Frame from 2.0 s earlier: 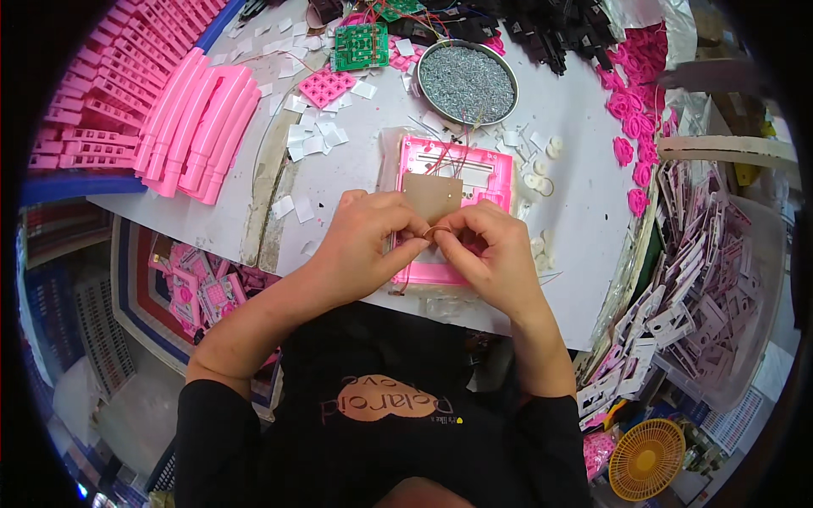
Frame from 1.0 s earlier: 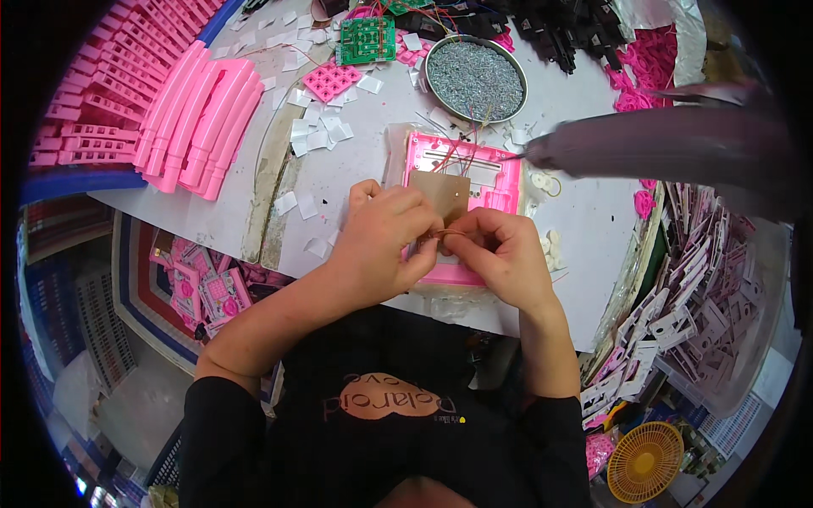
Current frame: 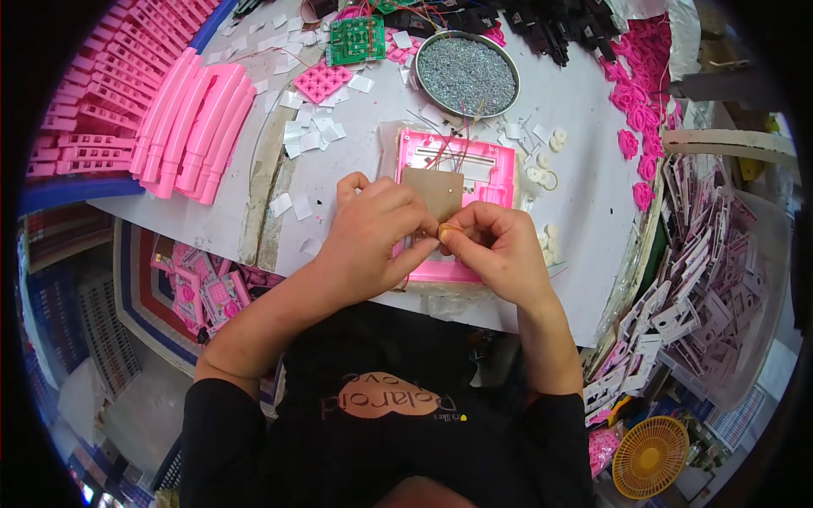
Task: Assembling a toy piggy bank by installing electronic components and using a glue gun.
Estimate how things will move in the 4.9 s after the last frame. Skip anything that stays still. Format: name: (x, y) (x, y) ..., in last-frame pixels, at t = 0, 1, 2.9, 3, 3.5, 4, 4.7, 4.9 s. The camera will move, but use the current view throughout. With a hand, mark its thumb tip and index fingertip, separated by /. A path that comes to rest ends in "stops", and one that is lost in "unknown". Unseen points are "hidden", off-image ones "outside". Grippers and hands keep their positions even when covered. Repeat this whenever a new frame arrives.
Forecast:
left hand: (422, 245)/(423, 235) (421, 237)/(422, 228) (416, 244)/(420, 230) (417, 242)/(421, 229) (383, 241)/(347, 200) (367, 249)/(365, 255) (409, 250)/(418, 231) (424, 274)/(439, 258)
right hand: (444, 233)/(444, 235) (448, 234)/(449, 236) (433, 267)/(430, 252) (434, 267)/(430, 252) (442, 279)/(428, 254) (441, 277)/(421, 239) (455, 287)/(439, 259) (455, 271)/(458, 250)

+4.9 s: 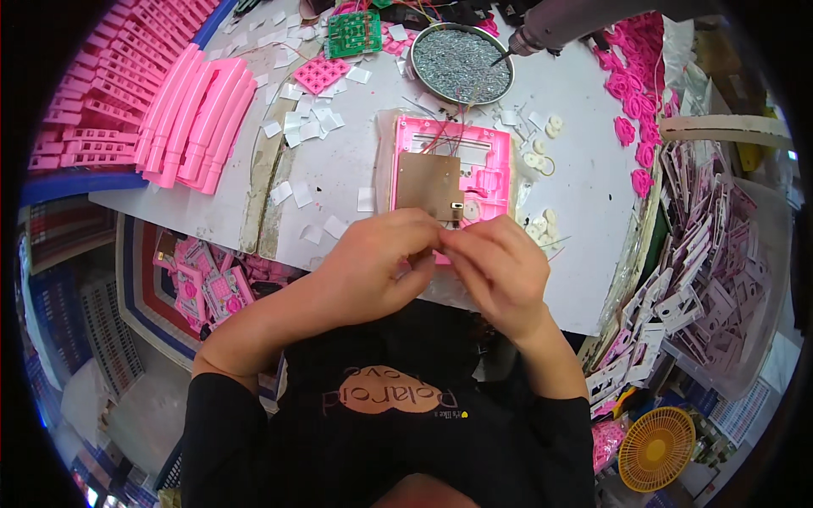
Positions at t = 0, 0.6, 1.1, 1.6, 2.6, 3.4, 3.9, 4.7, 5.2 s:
left hand: (423, 257)/(438, 240) (405, 252)/(430, 238) (399, 262)/(420, 232) (440, 284)/(465, 264) (441, 288)/(477, 263) (431, 139)/(420, 125) (412, 124)/(406, 115) (434, 124)/(450, 106) (440, 134)/(433, 125)
right hand: (453, 253)/(456, 230) (460, 244)/(455, 229) (486, 269)/(484, 253) (489, 269)/(500, 260) (499, 250)/(494, 228) (465, 159)/(473, 160) (420, 232)/(402, 206) (473, 120)/(458, 104) (464, 121)/(465, 116)

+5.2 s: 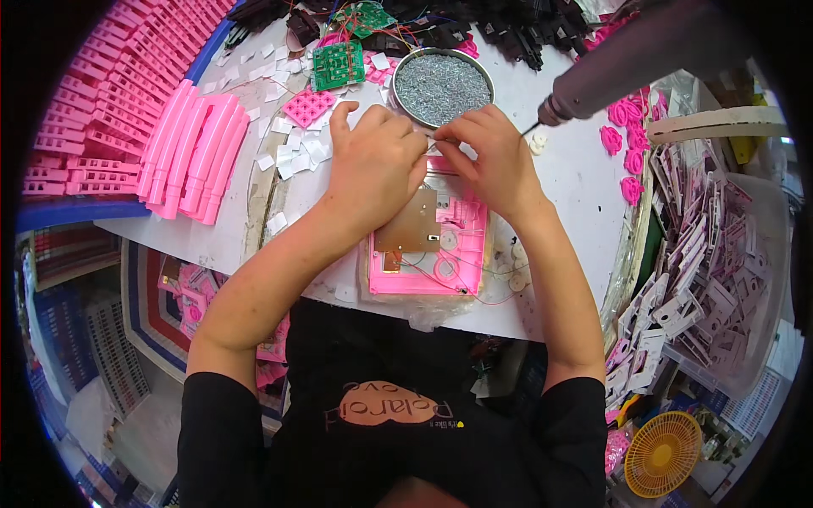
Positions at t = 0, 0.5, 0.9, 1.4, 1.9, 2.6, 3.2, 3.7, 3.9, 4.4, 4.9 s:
left hand: (424, 160)/(416, 151) (432, 178)/(432, 174) (439, 194)/(442, 189) (432, 207)/(436, 201) (430, 183)/(428, 177) (437, 187)/(444, 179) (410, 144)/(379, 139) (392, 175)/(380, 170) (403, 162)/(404, 137) (442, 184)/(440, 172) (435, 200)/(440, 188)
right hand: (446, 146)/(446, 141) (454, 226)/(458, 224) (449, 240)/(453, 233) (456, 230)/(460, 225) (454, 196)/(453, 188) (461, 221)/(449, 198) (454, 233)/(448, 203) (435, 147)/(431, 132) (443, 156)/(440, 144) (459, 183)/(465, 172) (467, 231)/(466, 176)

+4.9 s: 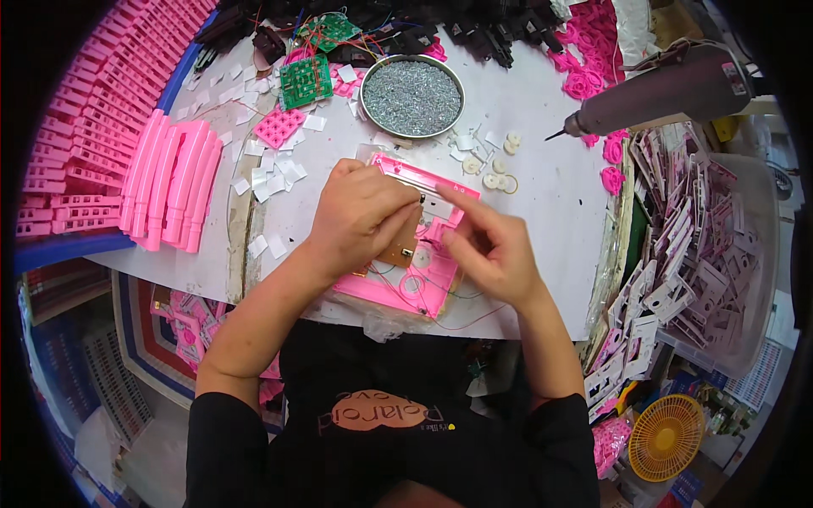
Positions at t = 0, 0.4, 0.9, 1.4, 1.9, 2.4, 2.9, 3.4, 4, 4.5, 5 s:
gray electric screwdriver: (661, 93) (661, 93) (661, 93) (661, 93) (661, 93) (661, 93) (661, 93) (661, 93) (661, 93) (661, 93) (596, 54)
black plastic mechanism housing: hidden hidden (539, 71) (489, 120) (394, 225) (390, 233) stops
left hand: (410, 211)/(414, 200) (396, 224)/(406, 212) (392, 204)/(395, 195) (398, 185)/(397, 175) (385, 207)/(387, 197) (381, 217)/(382, 210) (374, 228)/(376, 215) (383, 221)/(374, 211) (386, 221)/(378, 210) (414, 99)/(404, 93) (434, 83)/(422, 81)
right hand: (445, 240)/(440, 184) (531, 143)/(529, 123) (551, 82)/(555, 74) (420, 258)/(399, 220) (437, 253)/(434, 208) (435, 256)/(415, 210) (427, 252)/(405, 225) (423, 253)/(403, 227) (424, 260)/(408, 221) (615, 21)/outside (533, 58)/(521, 17)

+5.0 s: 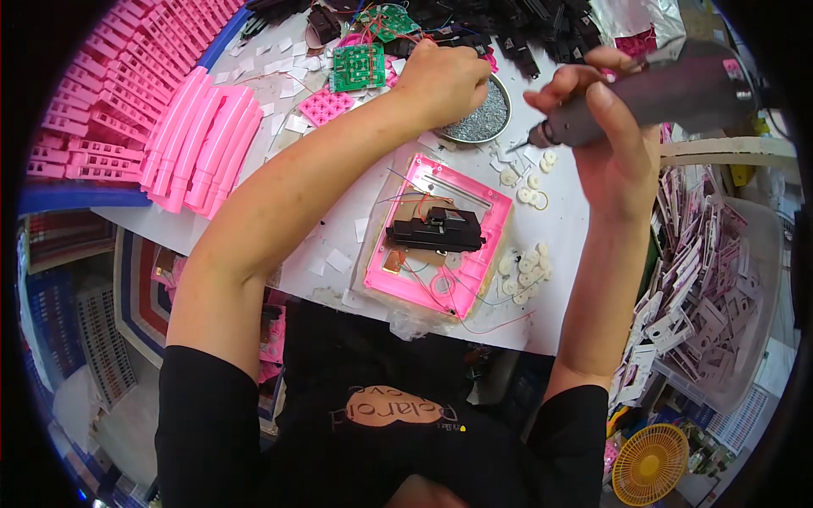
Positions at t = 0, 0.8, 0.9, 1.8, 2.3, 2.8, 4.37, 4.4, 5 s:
gray electric screwdriver: (648, 98) (635, 321) (634, 314) (579, 267) (612, 245) (596, 258) (693, 78) stops
black plastic mechanism housing: (436, 232) (436, 232) (440, 228) (425, 238) (439, 243) (434, 244) (461, 190) stops
left hand: (486, 92)/(474, 89) (434, 270)/(443, 254) (429, 264)/(436, 233) (419, 265)/(422, 226) (413, 267)/(424, 230) (412, 269)/(425, 231) (426, 241)/(436, 181) (425, 240)/(437, 182) (427, 218)/(440, 180)
right hand: (600, 93)/(593, 52) (550, 337)/(579, 277) (547, 316)/(579, 262) (448, 241)/(468, 214) (499, 254)/(524, 191) (465, 243)/(493, 206) (488, 169)/(507, 177) (485, 178)/(504, 179) (474, 217)/(479, 191)

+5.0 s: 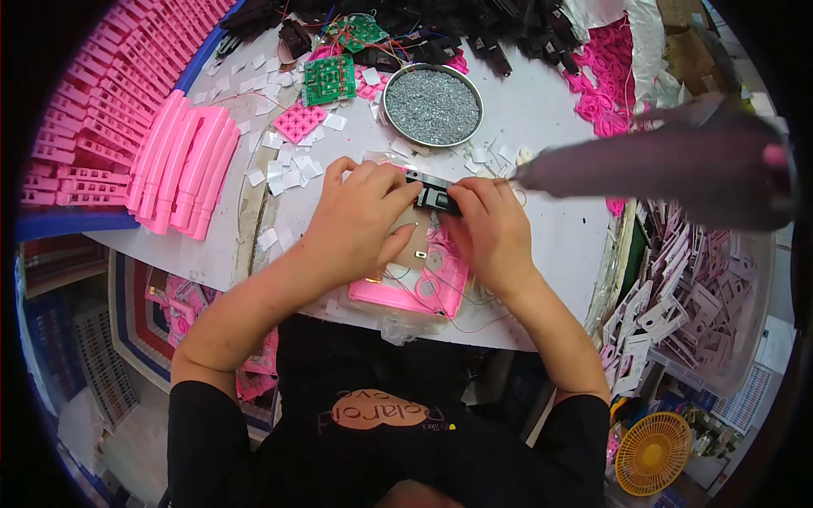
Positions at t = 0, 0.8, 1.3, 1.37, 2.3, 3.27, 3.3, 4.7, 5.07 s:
gray electric screwdriver: (661, 165) (616, 125) (635, 257) (635, 257) (583, 99) (695, 88) stops
small dark pink round button: hidden hidden hidden hidden hidden (440, 266) (438, 265) (423, 267) hidden
pink faceplate with keypad holes: hidden hidden hidden hidden hidden hidden hidden (227, 119) (429, 247)
left hand: (403, 224)/(413, 185) (452, 120)/(431, 117) (449, 239)/(446, 234) (445, 239)/(444, 231) (425, 213)/(432, 185) (413, 314)/(434, 266) (413, 314)/(432, 266) (264, 188)/(217, 173) (344, 214)/(344, 158)
right hand: (451, 219)/(454, 194) (535, 130)/(537, 88) (564, 248)/(582, 201) (561, 245)/(579, 199) (566, 119)/(538, 92) (447, 253)/(445, 245) (446, 253)/(443, 245) (431, 297)/(423, 248) (493, 250)/(451, 214)

